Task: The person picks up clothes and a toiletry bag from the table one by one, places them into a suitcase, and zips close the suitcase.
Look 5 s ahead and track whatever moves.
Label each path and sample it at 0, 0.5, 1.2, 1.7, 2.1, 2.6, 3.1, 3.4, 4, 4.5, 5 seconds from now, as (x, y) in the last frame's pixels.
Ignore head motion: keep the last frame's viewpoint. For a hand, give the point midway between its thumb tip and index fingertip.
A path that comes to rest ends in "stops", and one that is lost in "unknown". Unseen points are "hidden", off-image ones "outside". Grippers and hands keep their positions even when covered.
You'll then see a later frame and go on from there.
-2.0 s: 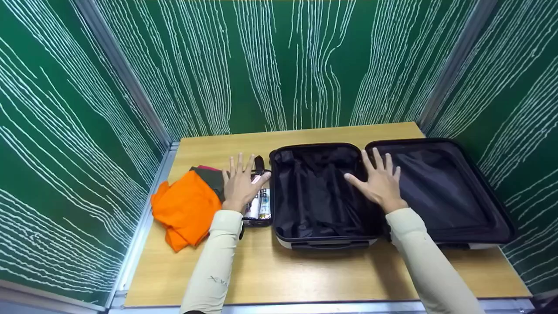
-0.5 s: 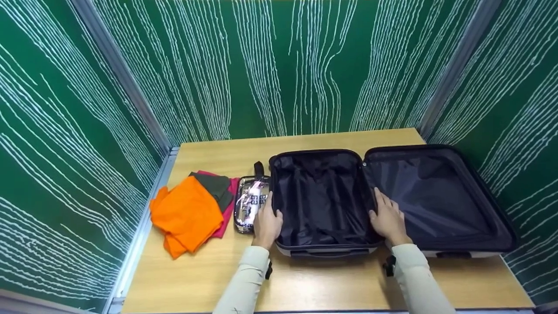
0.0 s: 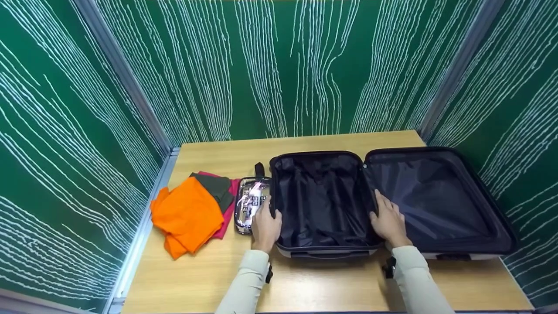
orange shirt: (187, 216) (187, 216) (187, 216) (187, 216) (184, 212) (184, 212) (183, 211) (182, 212) (180, 211) (176, 209) (177, 203)
left hand: (284, 201) (270, 201) (233, 213) (226, 214) (222, 212) (218, 214) (217, 215) (215, 212) (209, 210) (198, 205) (189, 200)

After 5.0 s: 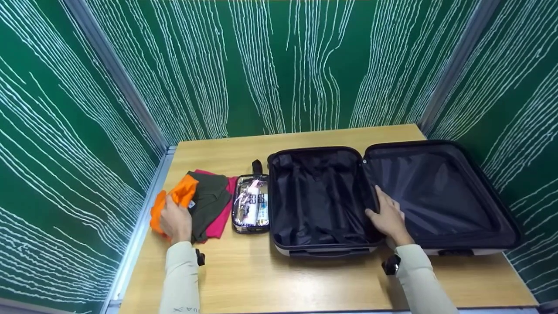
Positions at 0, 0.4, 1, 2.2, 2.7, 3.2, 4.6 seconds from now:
orange shirt: (172, 202) (173, 199) (183, 192) (199, 192) (204, 191) (210, 187) (226, 182)
left hand: (185, 199) (184, 194) (187, 185) (193, 177) (198, 176) (203, 170) (219, 164)

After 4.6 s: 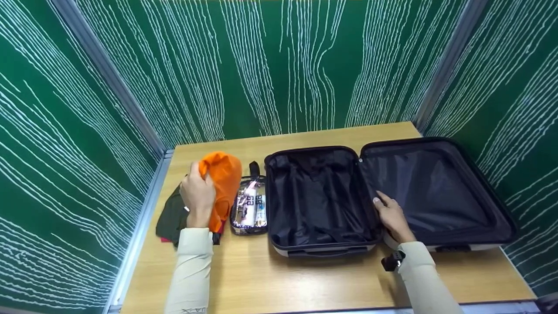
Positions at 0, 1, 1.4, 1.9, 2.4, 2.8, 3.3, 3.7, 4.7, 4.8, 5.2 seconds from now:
orange shirt: (222, 185) (229, 181) (232, 179) (238, 177) (244, 176) (248, 174) (251, 171) (255, 168) (260, 165) stops
left hand: (216, 167) (224, 163) (226, 159) (231, 155) (237, 152) (241, 150) (246, 147) (250, 145) (257, 140) (257, 140) (261, 136)

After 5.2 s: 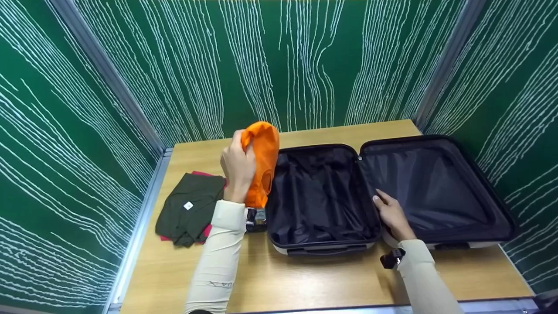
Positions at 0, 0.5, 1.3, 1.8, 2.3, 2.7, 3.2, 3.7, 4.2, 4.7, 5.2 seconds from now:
orange shirt: (262, 161) (272, 160) (273, 164) (275, 166) (277, 169) (279, 173) (282, 179) (289, 185) (297, 189) (302, 195) (305, 195)
left hand: (260, 135) (266, 132) (272, 137) (274, 140) (276, 140) (276, 146) (282, 153) (290, 159) (302, 163) (316, 172) (328, 186)

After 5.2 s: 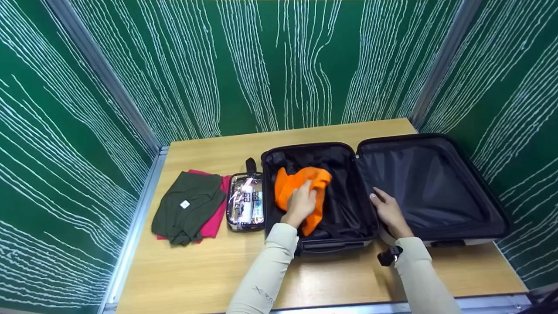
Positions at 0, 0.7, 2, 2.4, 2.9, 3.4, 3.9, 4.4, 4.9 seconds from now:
orange shirt: (303, 194) (315, 197) stops
left hand: (325, 184) (349, 218) (350, 224) (325, 189) (249, 172) (222, 200) (212, 205) (210, 208) (201, 212)

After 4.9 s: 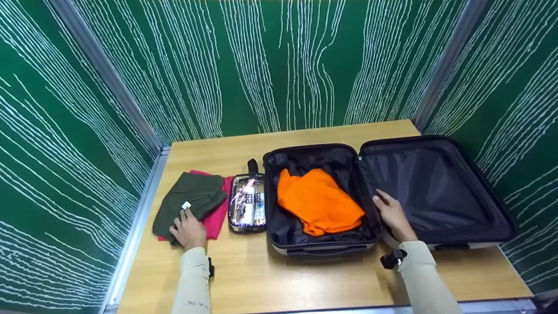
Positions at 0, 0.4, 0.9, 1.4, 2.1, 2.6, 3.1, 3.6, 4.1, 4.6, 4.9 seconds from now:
left hand: (203, 213) (203, 214) (195, 214) (195, 217) (191, 219) (189, 219) (189, 217) (190, 223) (191, 219) (191, 212) (192, 211)

